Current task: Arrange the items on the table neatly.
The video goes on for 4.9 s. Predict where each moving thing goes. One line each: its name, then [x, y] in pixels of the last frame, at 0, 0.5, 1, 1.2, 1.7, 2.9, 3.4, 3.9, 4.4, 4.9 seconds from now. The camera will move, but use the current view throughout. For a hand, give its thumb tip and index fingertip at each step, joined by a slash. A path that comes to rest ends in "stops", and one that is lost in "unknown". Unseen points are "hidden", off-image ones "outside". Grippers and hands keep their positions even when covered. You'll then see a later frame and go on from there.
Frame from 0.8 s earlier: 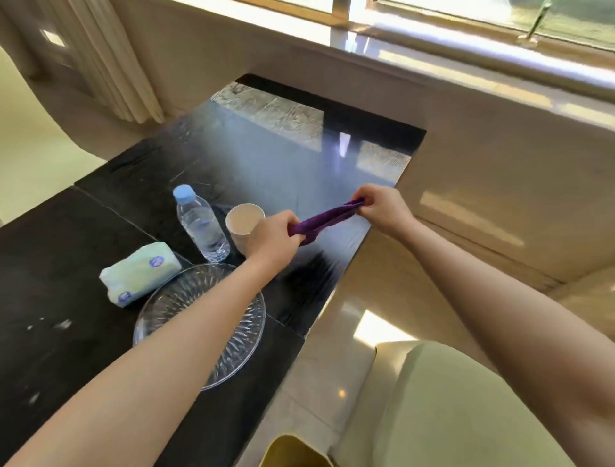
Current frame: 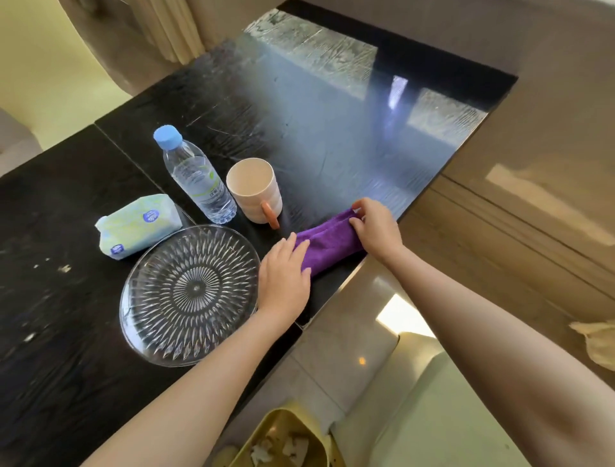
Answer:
purple cloth: [330, 242] [294, 257] [276, 263] stops
clear glass plate: [194, 292] [194, 292] [194, 300] [181, 305] [138, 323] outside outside outside outside outside
beige mug with orange handle: [256, 191] [256, 191] [256, 191] [256, 191] [252, 192] outside outside outside outside outside
left hand: [306, 264]/[302, 235] [249, 282]/[250, 251] [124, 307]/[129, 309] [105, 309]/[112, 306] [42, 338]/[55, 329] outside outside outside outside outside
right hand: [352, 217]/[354, 209] [316, 236]/[313, 225] [243, 282]/[254, 266] [245, 260]/[260, 252] [259, 205]/[259, 220] outside outside outside outside outside/[41, 357]

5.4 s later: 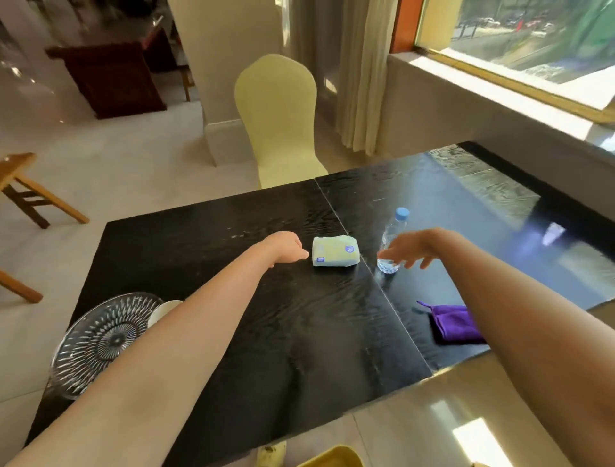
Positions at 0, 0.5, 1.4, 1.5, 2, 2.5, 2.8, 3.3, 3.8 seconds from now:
water bottle with blue cap: [393, 241] [395, 244] [348, 240] [325, 238] [192, 260] [171, 276] [158, 272] stops
green and blue tissue pack: [335, 250] [336, 252] [288, 273] [268, 272] [113, 268] [103, 281] [141, 248] [236, 257] [252, 302]
left hand: [307, 252]/[301, 248] [329, 251]/[331, 238] [272, 264]/[272, 266] [246, 263]/[248, 262] [77, 270]/[77, 268] [62, 286]/[63, 283] [92, 245]/[94, 246] [220, 265]/[213, 266] [235, 313]/[228, 304]
right hand: [374, 253]/[390, 255] [384, 239]/[407, 229] [337, 234]/[351, 219] [314, 234]/[326, 216] [181, 258]/[191, 233] [161, 280]/[168, 255] [176, 211]/[174, 235] [233, 253]/[230, 260] [253, 299]/[255, 305]

